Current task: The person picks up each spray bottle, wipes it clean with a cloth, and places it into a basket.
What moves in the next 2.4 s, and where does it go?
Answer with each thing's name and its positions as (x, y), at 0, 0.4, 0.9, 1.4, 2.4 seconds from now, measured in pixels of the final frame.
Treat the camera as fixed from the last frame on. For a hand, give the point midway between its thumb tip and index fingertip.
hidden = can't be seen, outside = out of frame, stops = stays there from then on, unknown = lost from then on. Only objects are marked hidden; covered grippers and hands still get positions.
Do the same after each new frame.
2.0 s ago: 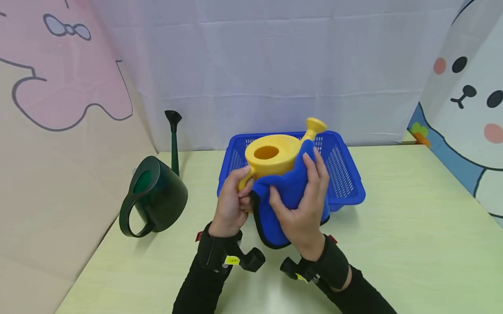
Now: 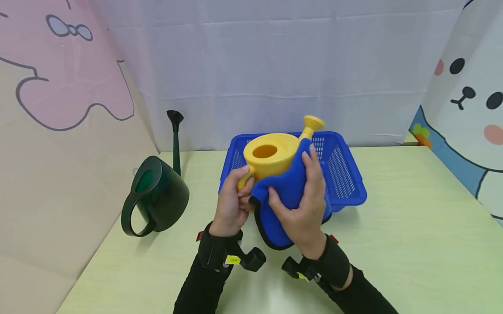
blue cloth with black trim: (288, 192) (288, 191) (300, 189) (288, 190) (306, 187)
right hand: (288, 172) (293, 167) (312, 153) (296, 167) (320, 151)

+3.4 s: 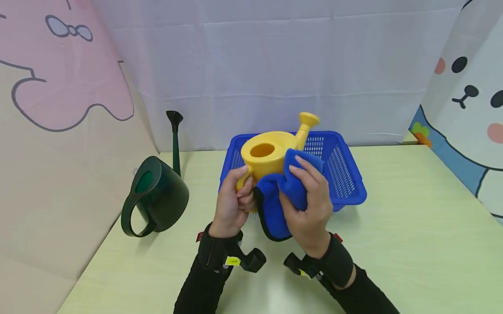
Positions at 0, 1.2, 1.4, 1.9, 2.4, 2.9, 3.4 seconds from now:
yellow watering can: (271, 165) (271, 164) (269, 163) (267, 164) (266, 161) (261, 158) (265, 160)
left hand: (242, 180) (241, 179) (240, 178) (237, 181) (234, 179) stops
right hand: (286, 178) (287, 166) (286, 171) (302, 154) (295, 160) (268, 183) (296, 162)

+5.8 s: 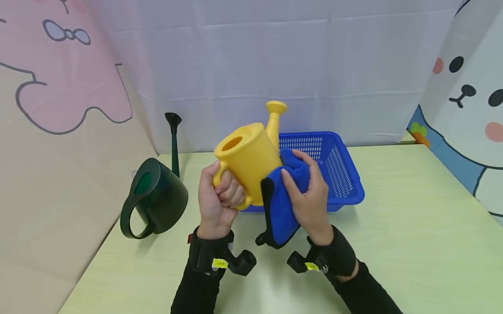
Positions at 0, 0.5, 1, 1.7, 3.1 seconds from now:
blue cloth with black trim: (284, 194) (272, 196) (292, 192) (276, 195) (294, 187)
right hand: (288, 163) (266, 180) (295, 156) (281, 170) (297, 159)

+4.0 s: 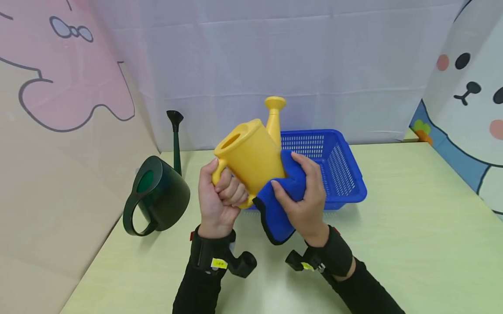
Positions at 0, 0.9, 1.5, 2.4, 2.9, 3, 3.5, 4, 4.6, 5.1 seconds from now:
yellow watering can: (253, 158) (254, 159) (257, 160) (258, 160) (260, 161) (263, 162) (266, 167) (264, 164) (266, 166) (273, 170)
blue cloth with black trim: (283, 194) (281, 191) (284, 195) (286, 193) (287, 194) (285, 195) (299, 194) (290, 196) (287, 198) (306, 195)
left hand: (217, 175) (218, 176) (222, 177) (226, 178) (231, 178) (231, 178) (235, 181) (237, 181) (240, 182) (243, 188)
right hand: (284, 169) (277, 178) (285, 169) (274, 181) (273, 182) (284, 170) (299, 158) (273, 183) (285, 172) (307, 153)

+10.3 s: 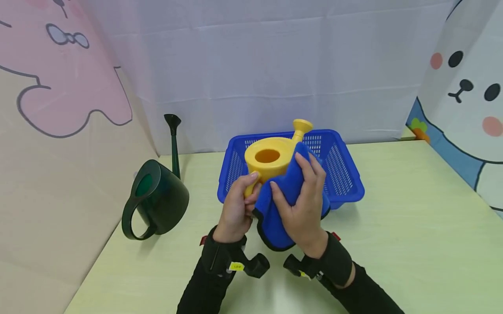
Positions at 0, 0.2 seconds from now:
right hand: (286, 171) (299, 157)

